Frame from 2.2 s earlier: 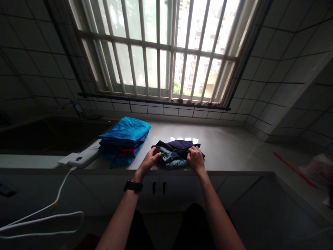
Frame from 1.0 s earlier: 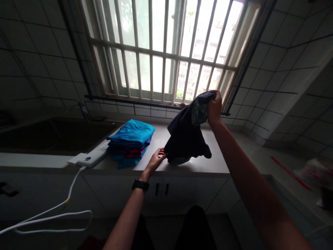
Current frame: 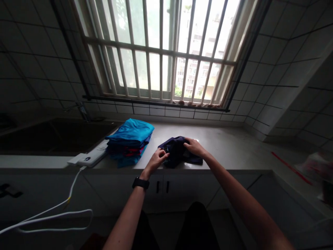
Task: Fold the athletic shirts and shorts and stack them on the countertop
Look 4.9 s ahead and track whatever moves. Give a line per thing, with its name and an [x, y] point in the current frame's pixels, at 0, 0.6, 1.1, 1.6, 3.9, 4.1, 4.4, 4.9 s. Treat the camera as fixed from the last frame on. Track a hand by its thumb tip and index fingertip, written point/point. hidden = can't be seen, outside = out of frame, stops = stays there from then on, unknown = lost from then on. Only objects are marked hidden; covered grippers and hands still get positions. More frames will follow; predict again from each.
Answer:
navy athletic shirt with patterned sleeves: [178, 151] [180, 160] [174, 163] [177, 150] [179, 137] [189, 144] [181, 146] [168, 162]
left hand: [170, 154]/[165, 158] [171, 159]/[171, 156] [165, 152]/[165, 152] [169, 157]/[166, 151] unknown
right hand: [184, 144]/[181, 142] [185, 170]/[186, 173] [179, 158]/[180, 148] [189, 144]/[187, 140] [182, 96]/[180, 101] [192, 94]/[189, 96] [183, 109]/[182, 114] [188, 145]/[189, 143]

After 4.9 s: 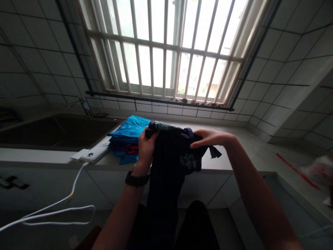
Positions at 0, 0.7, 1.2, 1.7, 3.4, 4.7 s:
navy athletic shirt with patterned sleeves: [171, 161] [181, 162] [181, 160] [186, 160] [186, 163] [183, 163]
left hand: [160, 131]/[156, 128] [181, 149]/[177, 130] [168, 128]/[164, 137] [160, 139]/[151, 142] [172, 153]/[172, 150] [167, 147]/[167, 146]
right hand: [191, 144]/[193, 142] [184, 133]/[187, 138] [202, 126]/[203, 131] [214, 132]/[210, 130] [193, 151]/[195, 147] [202, 149]/[203, 145]

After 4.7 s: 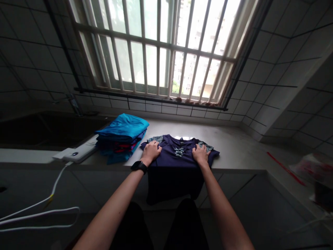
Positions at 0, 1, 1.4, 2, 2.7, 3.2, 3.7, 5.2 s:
navy athletic shirt with patterned sleeves: [176, 162] [177, 162] [177, 163] [174, 164] [177, 164] [178, 163] [182, 167] [182, 166]
left hand: [159, 147]/[159, 145] [159, 146]/[159, 145] [159, 146]/[159, 145] [159, 146]/[159, 146] [154, 145]/[151, 138] [168, 133]/[166, 133] [183, 155]/[183, 146] [180, 147]/[176, 142]
right hand: [195, 148]/[196, 145] [209, 152]/[212, 152] [207, 143]/[208, 143] [192, 149]/[191, 146] [188, 147]/[187, 142] [189, 146]/[187, 142] unknown

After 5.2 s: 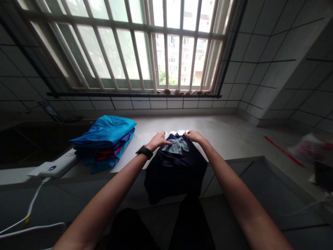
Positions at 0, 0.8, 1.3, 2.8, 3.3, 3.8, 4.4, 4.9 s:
navy athletic shirt with patterned sleeves: [176, 163] [173, 145] [173, 151] [176, 152] [175, 153] [177, 154] [178, 153] [168, 148]
left hand: [171, 144]/[167, 139] [164, 119]/[166, 115] [161, 136]/[163, 134] [153, 152]/[158, 150] [166, 164]/[169, 157] [156, 168]/[159, 169] [159, 171]/[166, 161] [169, 166]/[168, 164]
right hand: [183, 138]/[186, 140] [178, 120]/[176, 116] [185, 139]/[182, 134] [201, 144]/[201, 146] [202, 144]/[201, 145] [206, 145]/[205, 146] [197, 157]/[197, 150] unknown

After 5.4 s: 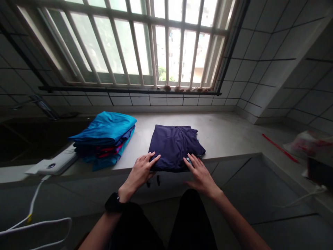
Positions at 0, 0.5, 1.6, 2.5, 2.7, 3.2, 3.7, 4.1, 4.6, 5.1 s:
navy athletic shirt with patterned sleeves: [174, 147] [171, 148] [168, 149] [169, 136] [172, 139] [169, 141] [171, 157] [165, 160] [108, 109] [105, 131]
left hand: [153, 169]/[160, 156] [151, 153]/[149, 151] [172, 159]/[162, 158] [159, 127]/[159, 117] [164, 137]/[163, 132] [165, 143]/[153, 133] [152, 162]/[157, 159] [165, 182]/[161, 176] [82, 114]/[80, 114] [87, 113]/[87, 106]
right hand: [185, 176]/[182, 159] [196, 150]/[192, 143] [181, 141]/[172, 136] [185, 129]/[184, 122] [183, 132]/[185, 127] [181, 140]/[178, 137] [182, 145]/[185, 142] [169, 150]/[169, 147] [119, 90]/[128, 84] [111, 97]/[109, 82]

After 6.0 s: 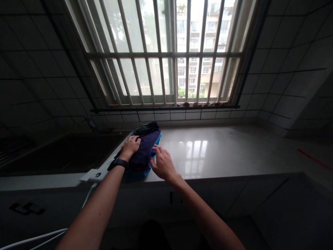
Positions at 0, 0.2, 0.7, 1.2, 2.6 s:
right hand: [153, 155]/[151, 148] [185, 156]/[181, 154] [187, 157]/[188, 159] stops

